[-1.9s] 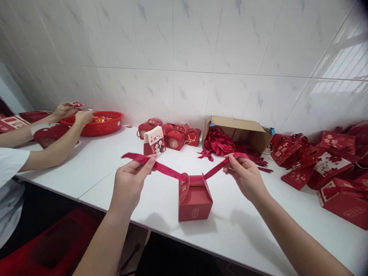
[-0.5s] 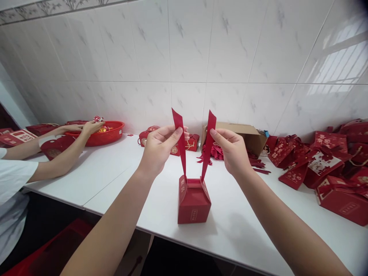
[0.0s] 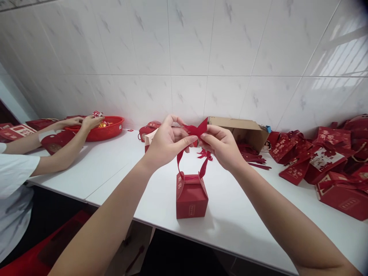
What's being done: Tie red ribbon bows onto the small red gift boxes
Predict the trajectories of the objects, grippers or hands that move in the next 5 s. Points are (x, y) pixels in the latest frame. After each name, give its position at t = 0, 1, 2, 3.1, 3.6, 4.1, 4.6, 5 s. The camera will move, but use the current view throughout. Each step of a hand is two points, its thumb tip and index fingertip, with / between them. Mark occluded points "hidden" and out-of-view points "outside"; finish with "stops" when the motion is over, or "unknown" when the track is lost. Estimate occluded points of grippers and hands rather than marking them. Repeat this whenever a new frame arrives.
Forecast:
red satin ribbon: (195, 132) (195, 148) (193, 182) (194, 184) stops
left hand: (199, 138)/(185, 128) (177, 145)/(170, 128) (189, 183)/(189, 179) (189, 185)/(179, 185) (190, 190)/(173, 193) (189, 188)/(177, 188) (191, 187)/(180, 184) (189, 190)/(175, 187)
right hand: (199, 134)/(195, 136) (215, 147)/(209, 148) (207, 198)/(195, 181) (205, 184)/(208, 182) (208, 186)/(217, 190) (208, 179)/(212, 195) (211, 197)/(215, 198) (214, 192)/(219, 193)

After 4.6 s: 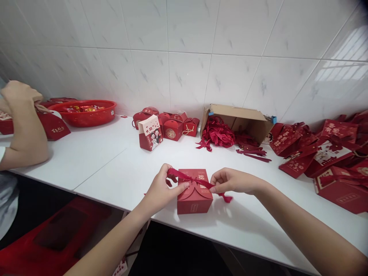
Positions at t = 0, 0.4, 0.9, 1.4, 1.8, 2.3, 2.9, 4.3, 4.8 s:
red satin ribbon: (194, 180) (193, 181) (206, 176) (207, 168) (200, 169) (195, 173) (193, 170) (194, 174) (197, 170)
left hand: (189, 182)/(177, 177) (186, 184)/(171, 180) (200, 183)/(200, 179) (200, 169)/(200, 163) (194, 166)/(192, 157) (185, 173)/(177, 178) (217, 154)/(211, 165) (190, 176)/(190, 177) (192, 169)/(190, 166)
right hand: (211, 193)/(215, 192) (214, 188)/(219, 187) (217, 173)/(224, 183) (211, 172)/(208, 172) (201, 173)/(197, 178) (198, 173)/(197, 178) (195, 179)/(194, 182) (195, 178)/(193, 177) (198, 172)/(193, 181)

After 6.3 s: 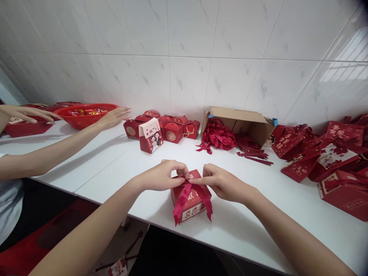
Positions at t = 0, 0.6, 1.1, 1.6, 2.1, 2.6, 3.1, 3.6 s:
red satin ribbon: (189, 184) (189, 192) (189, 198) (190, 191) (193, 186) stops
left hand: (186, 180)/(188, 183) (189, 186)/(184, 189) (188, 184)/(180, 187) (187, 188)/(177, 183) (195, 181)/(186, 185) (195, 187)/(173, 185) (185, 185)/(177, 187) (195, 184)/(193, 185)
right hand: (207, 180)/(189, 183) (207, 185)/(187, 194) (207, 187)/(187, 197) (207, 184)/(192, 194) (202, 182)/(200, 181) (204, 179)/(204, 181) (204, 182)/(199, 181) (200, 186)/(199, 187)

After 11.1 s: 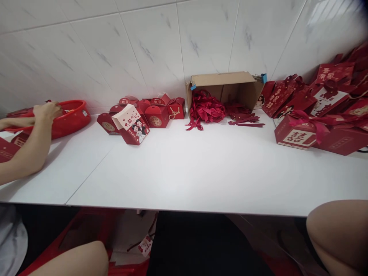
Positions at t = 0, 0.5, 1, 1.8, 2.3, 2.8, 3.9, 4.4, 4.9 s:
cartoon couple gift box: (132, 126) (132, 126) (146, 127) (167, 129) stops
short dark red strap: hidden hidden hidden hidden (235, 118) (204, 124) (193, 193) (181, 196) (190, 203)

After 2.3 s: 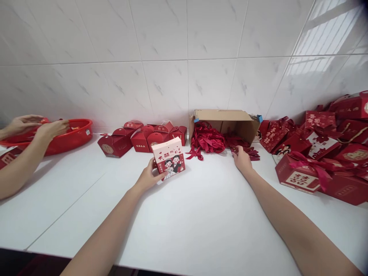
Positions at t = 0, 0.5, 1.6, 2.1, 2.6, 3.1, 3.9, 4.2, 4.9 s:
cartoon couple gift box: (169, 159) (169, 162) (169, 162) (169, 162) (169, 162) (169, 162) (188, 178) (191, 180) (194, 183)
short dark red strap: (237, 151) (207, 159) (195, 263) (180, 266) outside (199, 244) (194, 174) (196, 174) (197, 171)
left hand: (167, 173)/(159, 157) (157, 162)/(145, 153) (176, 258)/(175, 245) (167, 253)/(171, 253) (175, 268)/(180, 270) (165, 196)/(162, 190) (181, 164)/(181, 166) (183, 165)/(181, 167) (188, 167)/(185, 170)
right hand: (233, 153)/(235, 148) (213, 146)/(209, 150) (191, 248)/(180, 270) (181, 265)/(173, 269) (187, 266)/outside (193, 232)/(187, 246) (196, 177)/(194, 175) (197, 174)/(194, 174) (197, 172)/(194, 172)

